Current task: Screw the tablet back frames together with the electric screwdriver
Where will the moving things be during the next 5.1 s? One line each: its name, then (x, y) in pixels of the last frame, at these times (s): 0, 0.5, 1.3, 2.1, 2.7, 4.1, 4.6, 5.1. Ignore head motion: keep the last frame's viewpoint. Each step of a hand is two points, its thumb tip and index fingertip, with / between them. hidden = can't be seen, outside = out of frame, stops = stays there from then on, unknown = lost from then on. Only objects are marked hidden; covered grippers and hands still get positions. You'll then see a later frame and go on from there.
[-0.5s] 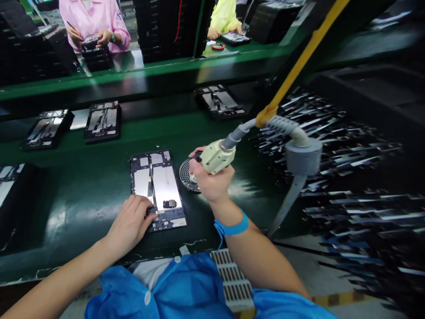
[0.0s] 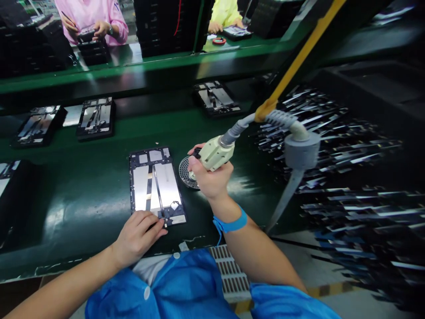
pale green electric screwdriver: (214, 153) (220, 153) (213, 157) (182, 165) (178, 167) (217, 155) stops
open tablet with black frame: (156, 186) (153, 183) (147, 166) (141, 160) stops
left hand: (161, 227)/(165, 221) (156, 227)/(166, 221) (154, 203)/(159, 198) (155, 193)/(163, 189) stops
right hand: (190, 156)/(193, 151) (192, 156)/(196, 149) (186, 159)/(191, 153) (158, 171)/(161, 160) (157, 172)/(161, 161) (193, 154)/(199, 150) stops

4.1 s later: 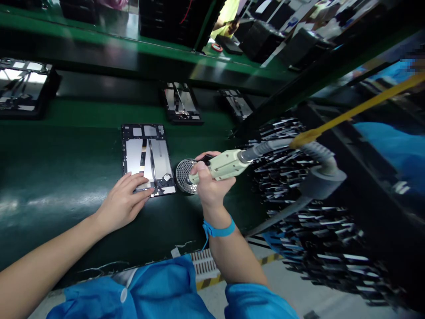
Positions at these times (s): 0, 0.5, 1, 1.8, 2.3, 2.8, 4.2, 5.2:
pale green electric screwdriver: (224, 166) (228, 166) (228, 165) (201, 183) (200, 182) (196, 184) (180, 182) (212, 173)
open tablet with black frame: (147, 159) (144, 160) (141, 160) (136, 161) (137, 161) (137, 160) (135, 158) (53, 72)
left hand: (144, 197)/(154, 191) (146, 198)/(154, 190) (147, 197)/(154, 189) (152, 198)/(153, 199) (152, 198)/(152, 199) (153, 200)/(153, 198) (149, 193)/(148, 188) (95, 106)/(91, 104)
right hand: (199, 161)/(204, 157) (202, 159)/(206, 157) (203, 159)/(208, 157) (167, 183)/(174, 168) (166, 183)/(173, 169) (163, 185)/(170, 169) (148, 180)/(154, 172) (186, 171)/(190, 164)

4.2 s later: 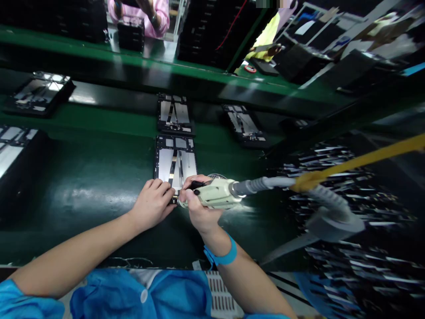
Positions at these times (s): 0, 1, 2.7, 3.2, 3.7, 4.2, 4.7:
pale green electric screwdriver: (214, 195) (244, 192) (241, 184) (242, 180) (244, 180) (248, 182) (253, 185)
open tablet with black frame: (176, 167) (127, 94) (126, 103) stops
open tablet with black frame: (175, 113) (175, 113) (177, 120) (171, 187) (184, 192) (183, 191) (180, 180)
left hand: (174, 200)/(173, 195) (135, 117)/(132, 115) (160, 122)/(156, 116) (143, 183)/(136, 166) (165, 207)/(172, 201) (164, 223)/(174, 220) (164, 211)/(173, 209)
right hand: (182, 187)/(188, 181) (217, 186)/(221, 180) (222, 181)/(224, 176) (223, 176)/(223, 172) (222, 177)/(223, 173) (224, 179)/(225, 174) (227, 179)/(228, 174)

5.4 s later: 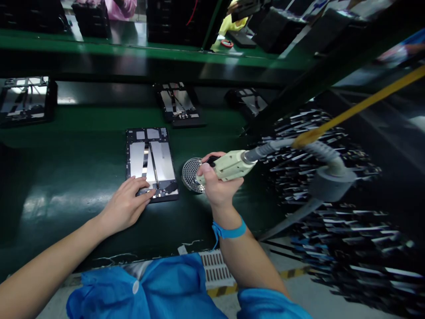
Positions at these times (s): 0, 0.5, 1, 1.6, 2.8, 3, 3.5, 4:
pale green electric screwdriver: (229, 167) (197, 177) (186, 182) (237, 166) (193, 177) (180, 180) (174, 184) (216, 183)
open tablet with black frame: (151, 164) (135, 164) (132, 162) (144, 163) (128, 166) (125, 166) (123, 165) (108, 180)
left hand: (146, 200)/(155, 193) (149, 201)/(158, 193) (150, 201)/(158, 194) (150, 201)/(156, 194) (150, 201)/(155, 188) (151, 202)/(155, 190) (150, 201)/(152, 190) (137, 208)/(132, 201)
right hand: (203, 163)/(210, 156) (168, 178)/(174, 165) (156, 184)/(161, 172) (206, 161)/(213, 154) (164, 178)/(169, 166) (152, 182)/(155, 170) (146, 187)/(150, 175) (178, 180)/(183, 169)

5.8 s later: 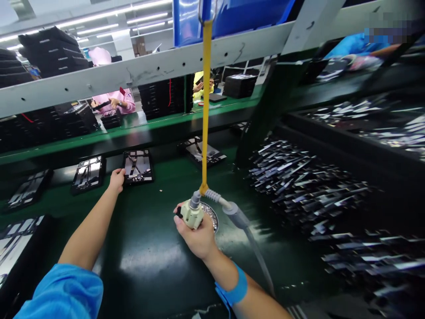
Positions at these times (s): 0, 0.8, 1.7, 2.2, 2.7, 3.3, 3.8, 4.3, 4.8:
pale green electric screwdriver: (191, 214) (198, 206) (198, 208) (210, 208) (208, 210) (183, 221) (173, 227) (209, 214) (210, 212)
open tablet with black frame: hidden (153, 234) (152, 234) (146, 218) (144, 216) (139, 214) (138, 214) (142, 214) (143, 213)
right hand: (177, 216)/(177, 213) (178, 211)/(180, 204) (178, 212)/(180, 206) (189, 209)/(193, 202) (187, 211)/(192, 203) (164, 223)/(166, 213) (151, 233)/(154, 221) (188, 213)/(193, 205) (190, 210)/(195, 204)

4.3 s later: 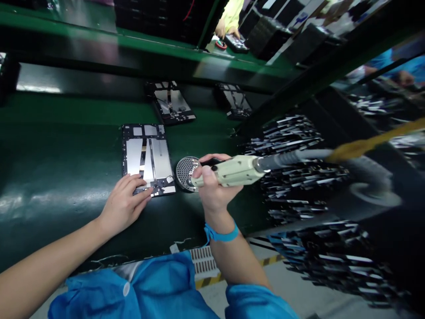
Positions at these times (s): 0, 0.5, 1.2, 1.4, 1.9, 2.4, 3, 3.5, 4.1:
pale green electric screwdriver: (231, 172) (225, 169) (182, 176) (181, 178) (173, 181) (228, 172) (221, 175) (215, 174) (216, 166)
open tablet with black frame: (147, 159) (150, 159) (127, 160) (125, 159) (131, 158) (89, 135) (68, 78) stops
open tablet with black frame: (171, 102) (171, 102) (171, 102) (171, 102) (171, 102) (171, 102) (145, 95) (139, 95) (161, 186)
left hand: (146, 196)/(153, 191) (146, 197)/(153, 191) (151, 201)/(153, 187) (151, 200)/(154, 187) (150, 194)/(148, 188) (100, 169)/(98, 160) (125, 108)/(122, 105) (123, 97)/(116, 96) (115, 181)/(111, 172)
right hand: (201, 166)/(210, 159) (200, 163)/(207, 158) (154, 179)/(159, 166) (151, 180)/(155, 168) (143, 183)/(148, 171) (198, 169)/(206, 160) (193, 173)/(201, 163) (190, 173)/(195, 165) (190, 167)/(194, 159)

